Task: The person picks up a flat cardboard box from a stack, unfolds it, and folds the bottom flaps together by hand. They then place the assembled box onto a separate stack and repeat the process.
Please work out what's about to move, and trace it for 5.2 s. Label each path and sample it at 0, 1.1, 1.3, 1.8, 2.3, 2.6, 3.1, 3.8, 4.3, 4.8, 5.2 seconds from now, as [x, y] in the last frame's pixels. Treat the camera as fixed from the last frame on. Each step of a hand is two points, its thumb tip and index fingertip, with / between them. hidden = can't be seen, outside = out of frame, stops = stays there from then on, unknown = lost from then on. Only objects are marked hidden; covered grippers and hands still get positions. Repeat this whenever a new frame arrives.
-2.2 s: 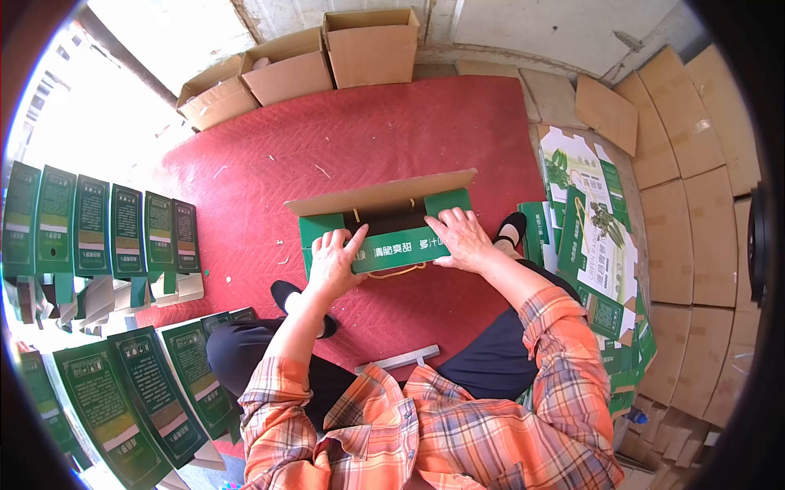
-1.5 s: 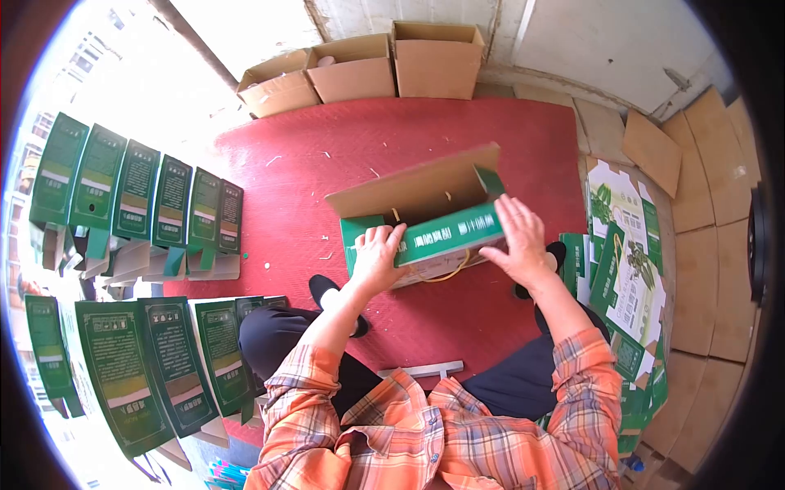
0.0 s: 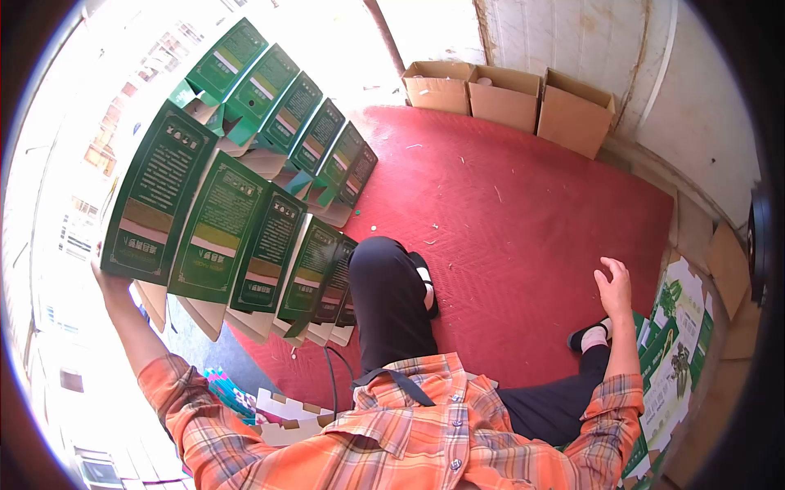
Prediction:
green and white printed carton: [157, 196] [225, 156] stops
green and white printed carton: [669, 380] [669, 380] [669, 380] [660, 392] [664, 393] [675, 389] [685, 277] [566, 223] [557, 242] [552, 251] [561, 262]
left hand: [104, 237]/[110, 228] [166, 180]/[138, 171] [364, 148]/[361, 127] [517, 257]/[528, 246] [519, 256]/[531, 247] [514, 254]/[526, 244] [505, 205]/[510, 194] [458, 181]/[461, 173] [456, 215]/[460, 214] [454, 232]/[455, 228] [453, 237]/[455, 232]
right hand: [599, 271]/[605, 257] [641, 293]/[646, 286] [655, 345]/[660, 346] [613, 419]/[606, 420] [629, 420]/[627, 424] [656, 419]/[654, 419] [687, 348]/[687, 340] [640, 266]/[647, 261] [643, 263]/[639, 266] [626, 289]/[637, 279] [625, 299]/[637, 275]

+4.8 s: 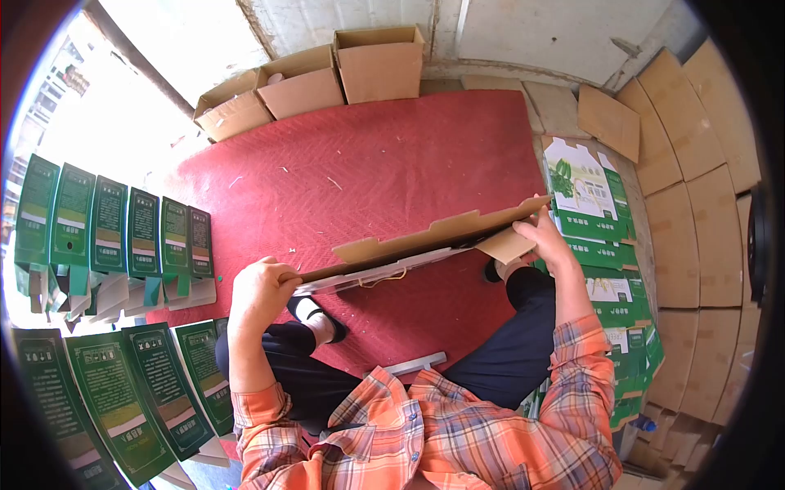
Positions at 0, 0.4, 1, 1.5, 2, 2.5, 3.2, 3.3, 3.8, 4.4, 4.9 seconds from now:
green and white printed carton: [405, 251] [422, 262] [419, 260] [417, 260] [401, 267] [396, 271] [389, 264] stops
left hand: [294, 279]/[293, 274] [295, 287]/[295, 280] [318, 271]/[325, 238] [324, 285]/[318, 251] [337, 304]/[330, 261] [357, 318]/[345, 260] [251, 273]/[226, 248] [309, 316]/[296, 250] [335, 275]/[327, 243] [358, 303]/[356, 270] [358, 302]/[356, 273]
right hand: [516, 220]/[522, 201] [520, 234]/[521, 198] [500, 235]/[482, 210] [508, 245]/[484, 226] [501, 268]/[474, 253] [503, 240]/[501, 215] [467, 266]/[463, 255] [464, 264]/[463, 252] [457, 265]/[455, 229] [442, 290]/[434, 256] [443, 293]/[436, 263]

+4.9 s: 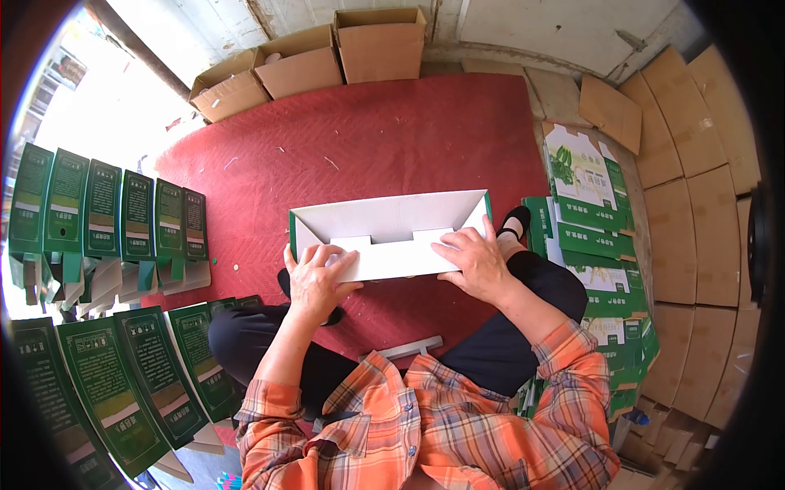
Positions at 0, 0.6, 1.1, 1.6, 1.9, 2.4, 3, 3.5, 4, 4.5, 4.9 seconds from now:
green and white printed carton: [390, 236] [393, 237] [390, 215] [395, 245] [393, 242] [389, 242] [388, 240] [388, 242] [387, 241] [390, 242] [392, 236]
left hand: [355, 282]/[353, 252] [284, 225]/[271, 210] [261, 209]/[281, 200] [302, 231]/[316, 240] [307, 231]/[309, 231] [334, 254]/[323, 230] [332, 246]/[325, 231] [364, 283]/[360, 232] [364, 278]/[365, 232] [366, 279]/[367, 238] [362, 272]/[366, 233]
right hand: [443, 274]/[436, 243] [500, 190]/[499, 181] [502, 173]/[479, 175] [478, 213]/[476, 223] [473, 214]/[473, 229] [456, 221]/[454, 213] [454, 226]/[458, 208] [437, 268]/[424, 224] [436, 261]/[423, 225] [428, 261]/[419, 217] [431, 265]/[415, 214]

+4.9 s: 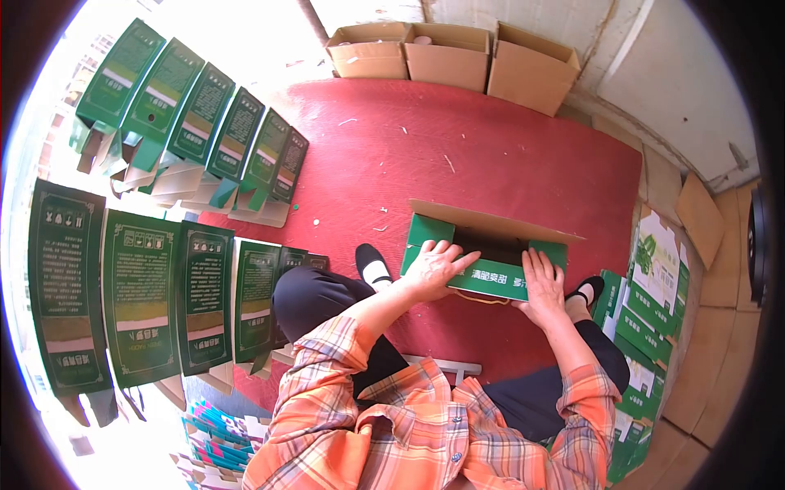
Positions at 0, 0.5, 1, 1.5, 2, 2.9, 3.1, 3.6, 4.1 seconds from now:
green and white printed carton: [486, 257] [465, 163] [395, 111] outside hidden hidden hidden hidden hidden
left hand: [457, 283]/[479, 248] [449, 215]/[419, 165] [332, 146]/[348, 136] [124, 10]/outside unknown
right hand: [516, 300]/[526, 249] [555, 257]/[574, 218] [543, 246]/[561, 208] [536, 245]/[547, 208] [534, 255]/[538, 227] [536, 268]/[539, 241] [535, 267]/[538, 241] [550, 268]/[553, 240] [533, 259]/[534, 234]

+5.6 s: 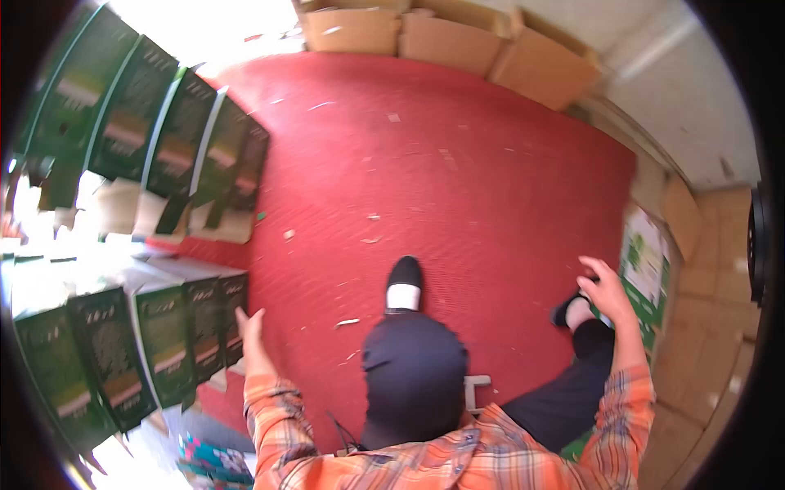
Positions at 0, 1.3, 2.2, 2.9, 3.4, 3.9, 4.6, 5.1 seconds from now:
green and white printed carton: [646, 263] [646, 263] [652, 264] [706, 284] [641, 250] [582, 274] [550, 299] [558, 291]
stack of green cartons: [166, 343] [149, 321] stops
left hand: [260, 306]/[236, 302] [494, 315]/[498, 285] [491, 306]/[492, 274] [508, 286]/[512, 247] [500, 254]/[493, 194] [523, 299]/[520, 281] [574, 318]/[568, 297] [577, 306]/[570, 295]
right hand: [582, 279]/[583, 257] [620, 305]/[630, 299] [632, 292]/[633, 289] [739, 323]/[740, 314] unknown

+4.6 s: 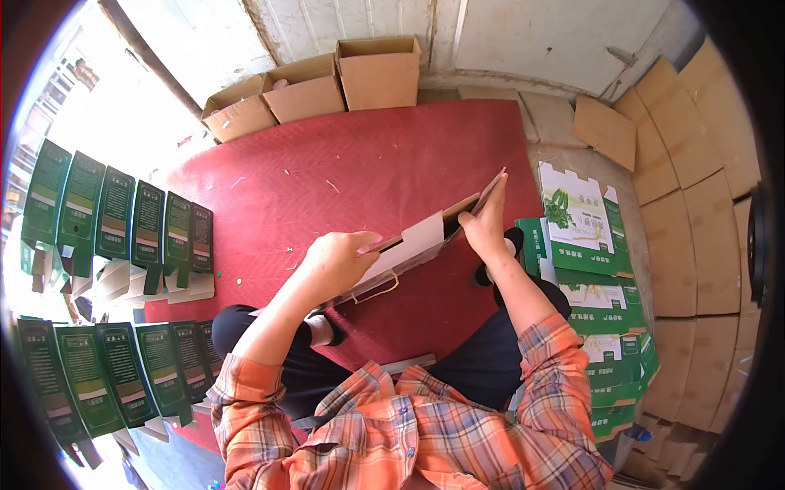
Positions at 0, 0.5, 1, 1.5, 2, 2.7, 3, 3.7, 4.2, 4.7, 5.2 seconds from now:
green and white printed carton: [405, 251] [416, 242] [384, 232] [377, 235] [372, 233] [356, 240] [353, 236] [359, 245] [369, 262] [370, 266] [373, 276]
left hand: [374, 249]/[375, 238] [388, 242]/[387, 238] [304, 202]/[305, 200] [285, 266]/[283, 207] [311, 252]/[307, 228] [319, 260]/[330, 231] [301, 258]/[244, 241] [308, 254]/[289, 221] [330, 268]/[306, 226] [336, 268]/[314, 243] [277, 242]/[288, 247]
right hand: [463, 208]/[504, 171] [459, 207]/[499, 169] [480, 227]/[471, 197] [471, 230]/[462, 208] [460, 214]/[461, 199] [435, 227]/[415, 201] [430, 219]/[416, 198] [431, 220]/[425, 200] [418, 251]/[418, 208] [412, 247]/[419, 215] [452, 198]/[451, 210]

